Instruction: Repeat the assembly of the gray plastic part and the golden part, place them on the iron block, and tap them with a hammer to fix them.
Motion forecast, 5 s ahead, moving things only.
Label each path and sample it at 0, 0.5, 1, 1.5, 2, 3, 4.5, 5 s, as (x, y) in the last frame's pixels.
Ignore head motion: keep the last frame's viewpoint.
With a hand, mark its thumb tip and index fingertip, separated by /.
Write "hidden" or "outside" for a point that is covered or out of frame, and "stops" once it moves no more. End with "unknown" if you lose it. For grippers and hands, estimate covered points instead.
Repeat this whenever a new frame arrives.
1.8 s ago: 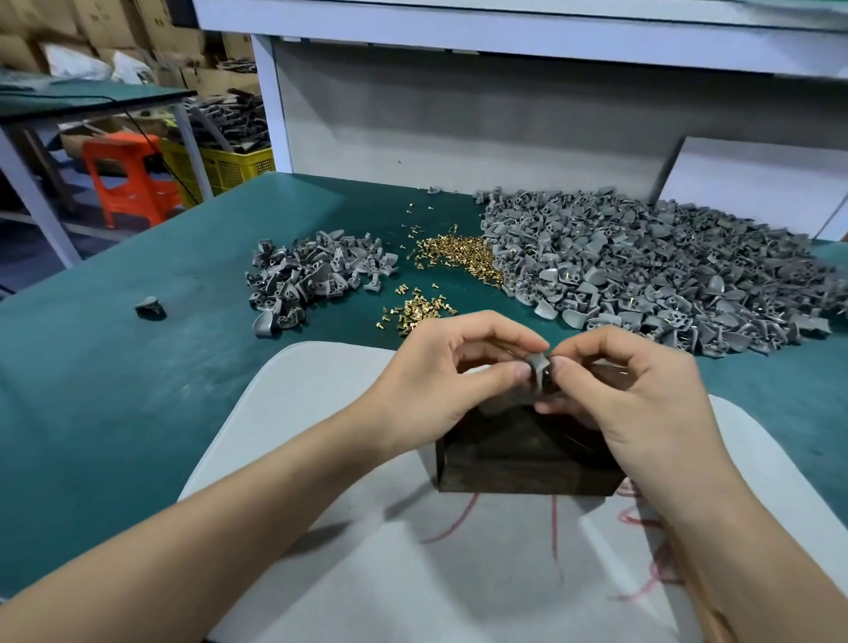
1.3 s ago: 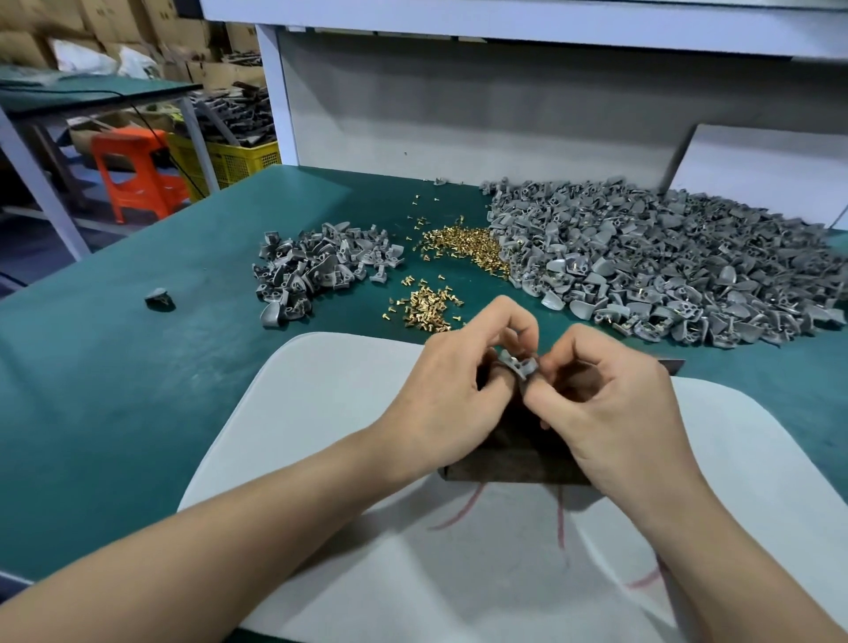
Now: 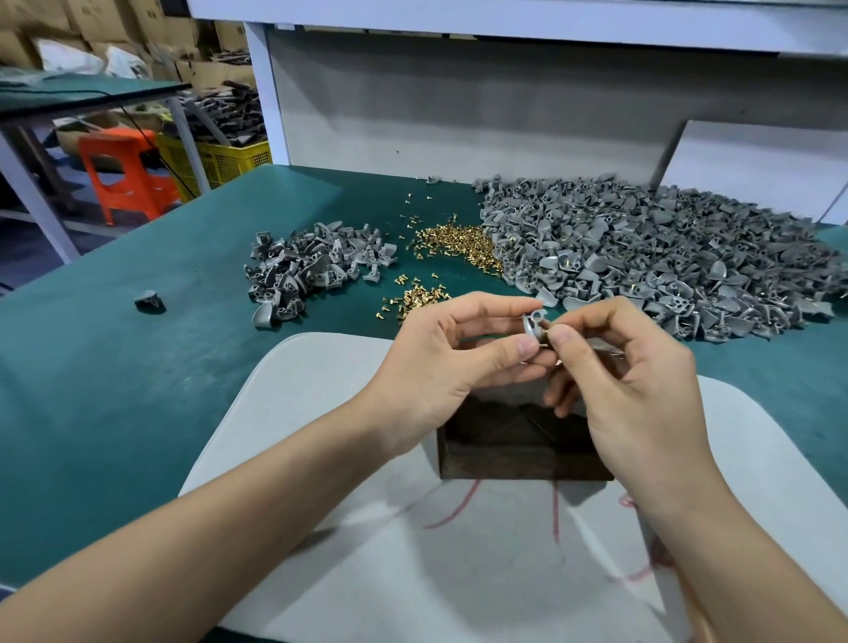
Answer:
gray plastic clip: (535, 326) (535, 337) (537, 342) (536, 348) (530, 330) (538, 351) (543, 343) (534, 362)
small golden rivet: (545, 334) hidden hidden hidden (542, 336) hidden hidden (541, 357)
hammer with wooden handle: (666, 554) (666, 554) (666, 554) (666, 554) (666, 554) (666, 554) (666, 554) (674, 505)
left hand: (528, 350)/(543, 313) (532, 359)/(539, 325) (537, 367)/(543, 326) (537, 376)/(547, 333) (529, 350)/(540, 308) (528, 373)/(540, 303) (536, 368)/(550, 306) (525, 363)/(521, 347)
right hand: (551, 328)/(552, 336) (544, 337)/(543, 347) (543, 340)/(547, 350) (541, 347)/(545, 361) (557, 336)/(542, 339) (542, 365)/(544, 381) (545, 360)/(544, 367) (604, 394)/(643, 420)

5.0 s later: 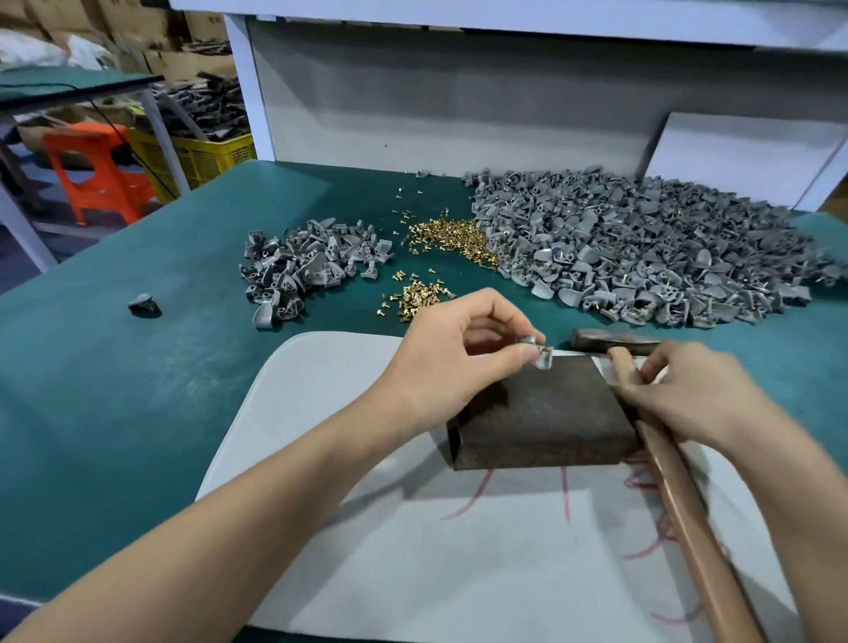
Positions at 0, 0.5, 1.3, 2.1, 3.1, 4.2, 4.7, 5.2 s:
gray plastic clip: (541, 354) (543, 390) (541, 388) (543, 386) (541, 383) hidden hidden hidden
small golden rivet: (547, 349) (546, 383) (542, 383) (543, 381) (541, 377) hidden hidden hidden
hammer with wooden handle: (676, 484) (828, 490) (785, 557) (804, 555) (747, 499) (646, 490) stops
left hand: (531, 355)/(527, 340) (527, 387)/(531, 386) (525, 384)/(526, 384) (525, 382)/(520, 384) (522, 379)/(521, 390) (439, 299)/(453, 288) (421, 264)/(427, 269) (365, 261)/(369, 268)
right hand: (603, 382)/(641, 405) (647, 329)/(658, 364) (583, 357)/(611, 372) (588, 328)/(621, 354) (620, 311)/(627, 332) (595, 350)/(634, 379) (597, 351)/(629, 377) (599, 352)/(631, 383)

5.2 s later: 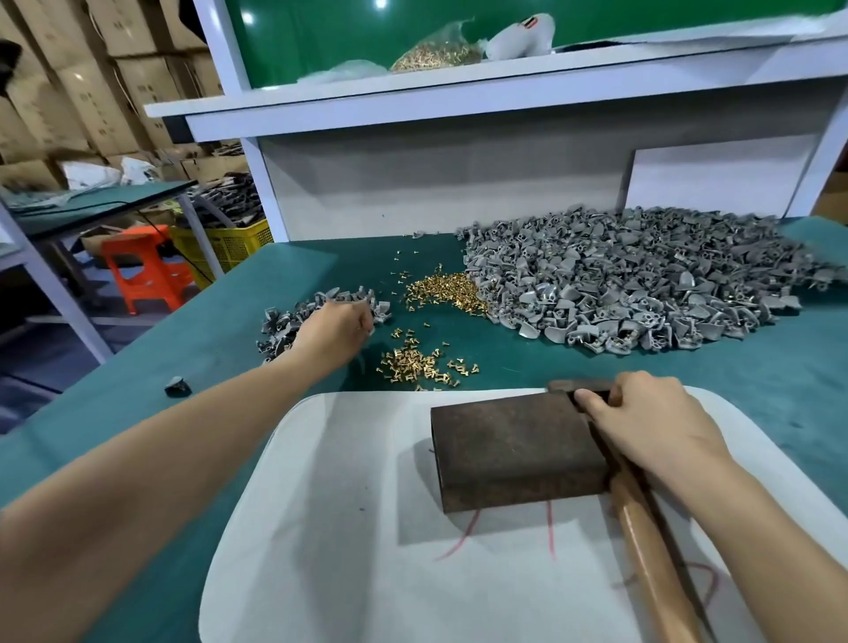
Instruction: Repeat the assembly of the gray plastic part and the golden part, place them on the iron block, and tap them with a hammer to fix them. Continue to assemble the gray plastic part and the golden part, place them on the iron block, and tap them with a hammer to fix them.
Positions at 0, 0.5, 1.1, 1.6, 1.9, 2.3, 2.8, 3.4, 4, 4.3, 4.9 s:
gray plastic clip: hidden (512, 395) (498, 422) (498, 422) (498, 422) (498, 422) (498, 422) (497, 421) (489, 393) (485, 391) (485, 387)
hammer with wooden handle: (639, 521) (636, 548) stops
left hand: (363, 324)/(367, 330) (501, 399)/(506, 396) (496, 394)/(494, 389) (505, 396)/(501, 398) (507, 397)/(507, 404) (496, 401)/(510, 390) (493, 405)/(511, 391) (509, 413)/(508, 404) (506, 406)/(501, 381) (505, 403)/(501, 377) (504, 400)/(505, 367)
right hand: (581, 386)/(617, 413) (517, 389)/(511, 381) (522, 416)/(508, 400) (502, 409)/(499, 389) (514, 400)/(506, 391) (525, 391)/(526, 386) (520, 388)/(515, 381) (518, 415)/(519, 412) (514, 387)/(515, 385) stops

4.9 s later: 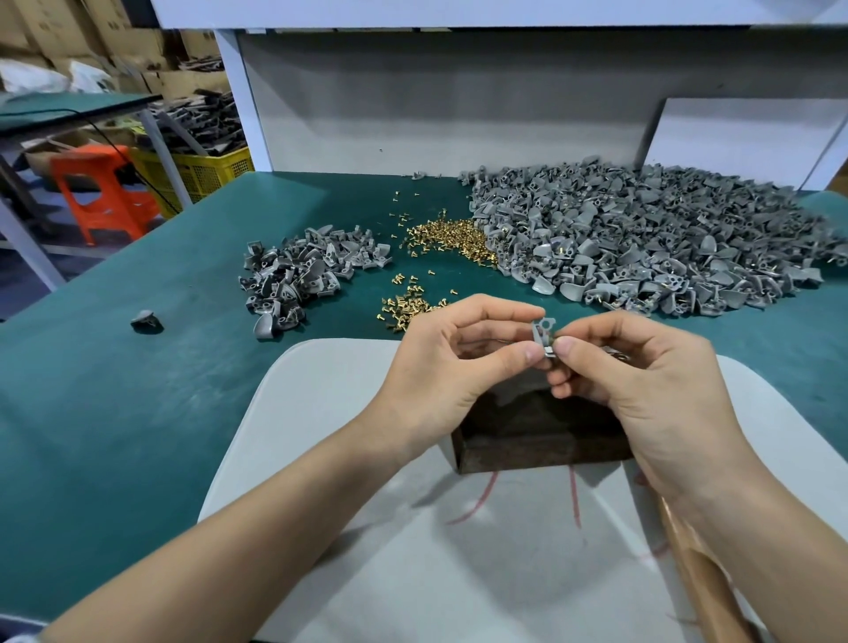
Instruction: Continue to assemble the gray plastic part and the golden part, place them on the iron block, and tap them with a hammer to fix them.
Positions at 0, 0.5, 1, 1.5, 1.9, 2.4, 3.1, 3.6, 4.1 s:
gray plastic clip: (545, 337) (544, 347) (547, 346) (542, 341) (544, 347) (544, 346) (521, 372) stops
small golden rivet: hidden hidden (554, 346) (556, 345) (556, 346) (556, 348) (529, 366) stops
hammer with wooden handle: (676, 521) (676, 521) (676, 521) (676, 521) (676, 521) (676, 521) (794, 488) (743, 572) (737, 569)
left hand: (539, 356)/(547, 318) (544, 370)/(544, 336) (543, 370)/(545, 334) (538, 365)/(545, 313) (542, 370)/(551, 324) (540, 369)/(546, 334) (515, 370)/(511, 365) (512, 370)/(506, 370) (512, 370)/(504, 370)
right hand: (550, 343)/(555, 343) (548, 350)/(550, 354) (548, 351)/(556, 354) (571, 344)/(554, 356) (561, 353)/(546, 361) (560, 334)/(560, 357) (656, 357)/(673, 361) (548, 325)/(586, 375) (562, 289)/(563, 322)

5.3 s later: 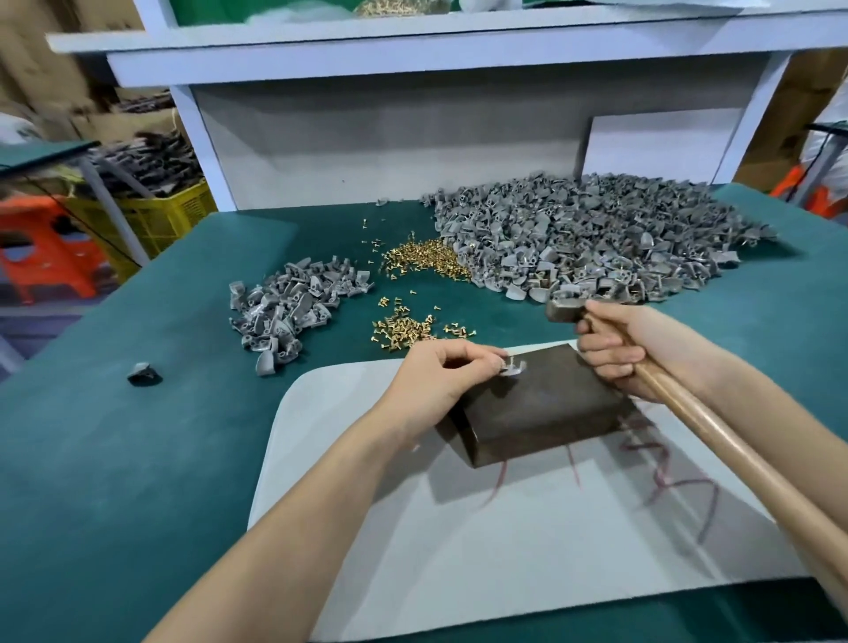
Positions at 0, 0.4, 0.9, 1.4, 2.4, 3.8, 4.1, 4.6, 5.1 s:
gray plastic clip: (511, 367) (527, 369) (542, 363) (538, 364) (541, 384) (530, 391) (541, 384) (550, 386) (550, 388)
small golden rivet: (511, 361) (524, 370) (537, 373) hidden hidden hidden hidden (550, 385) hidden
hammer with wooden handle: (702, 422) (694, 424) (689, 425) (691, 457) (663, 470) (701, 458) (707, 462) (720, 478) (722, 475)
left hand: (500, 363)/(507, 368) (500, 367)/(518, 359) (507, 361)/(525, 359) (505, 365)/(513, 361) (531, 382)/(539, 372) (527, 360)/(512, 349) (534, 374)/(540, 353) (526, 386)/(541, 361) (539, 388)/(544, 370)
right hand: (572, 307)/(585, 328) (594, 308)/(599, 330) (587, 307)/(596, 330) (574, 332)/(588, 363) (541, 370)/(549, 347) (579, 327)/(595, 356) (581, 327)/(596, 358) (588, 342)/(610, 368) (572, 345)/(597, 371)

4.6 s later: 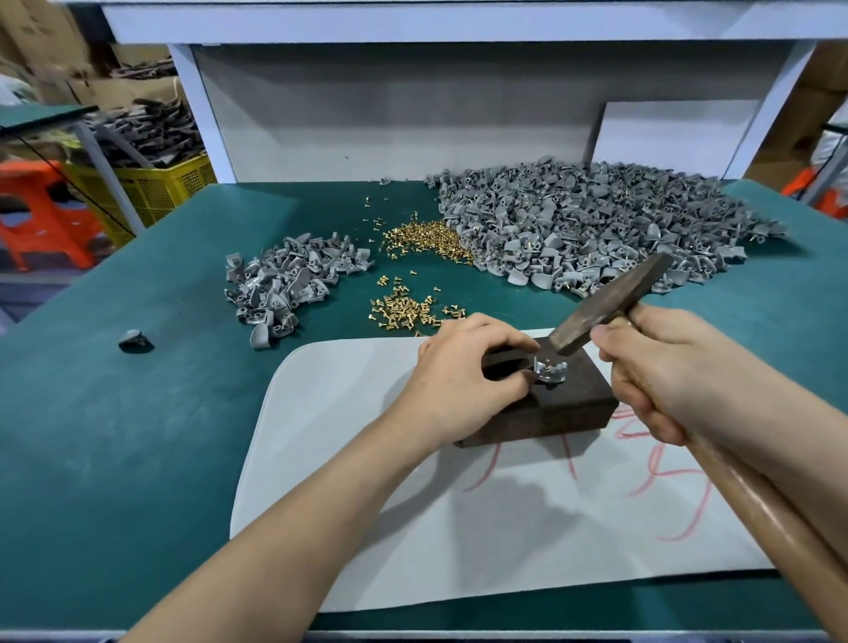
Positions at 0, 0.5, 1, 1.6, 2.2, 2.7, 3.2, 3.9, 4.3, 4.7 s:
hammer with wooden handle: (718, 467) (720, 464) (721, 461) (721, 457) (727, 455) (744, 459) (738, 495) (723, 492) (743, 465) (751, 411)
left hand: (525, 369)/(541, 345) (539, 372)/(545, 354) (540, 374)/(539, 356) (539, 375)/(538, 356) (541, 374)/(539, 357) (545, 358)/(530, 364) (538, 365)/(549, 357) (547, 370)/(542, 367) (550, 368)/(541, 369) (539, 369)/(531, 369)
right hand: (591, 326)/(613, 353) (574, 329)/(599, 356) (559, 332)/(577, 347) (560, 333)/(579, 346) (555, 321)/(575, 332) (596, 330)/(622, 355) (585, 358)/(607, 387) (582, 335)/(607, 366) (583, 325)/(607, 351) (591, 276)/(619, 305)

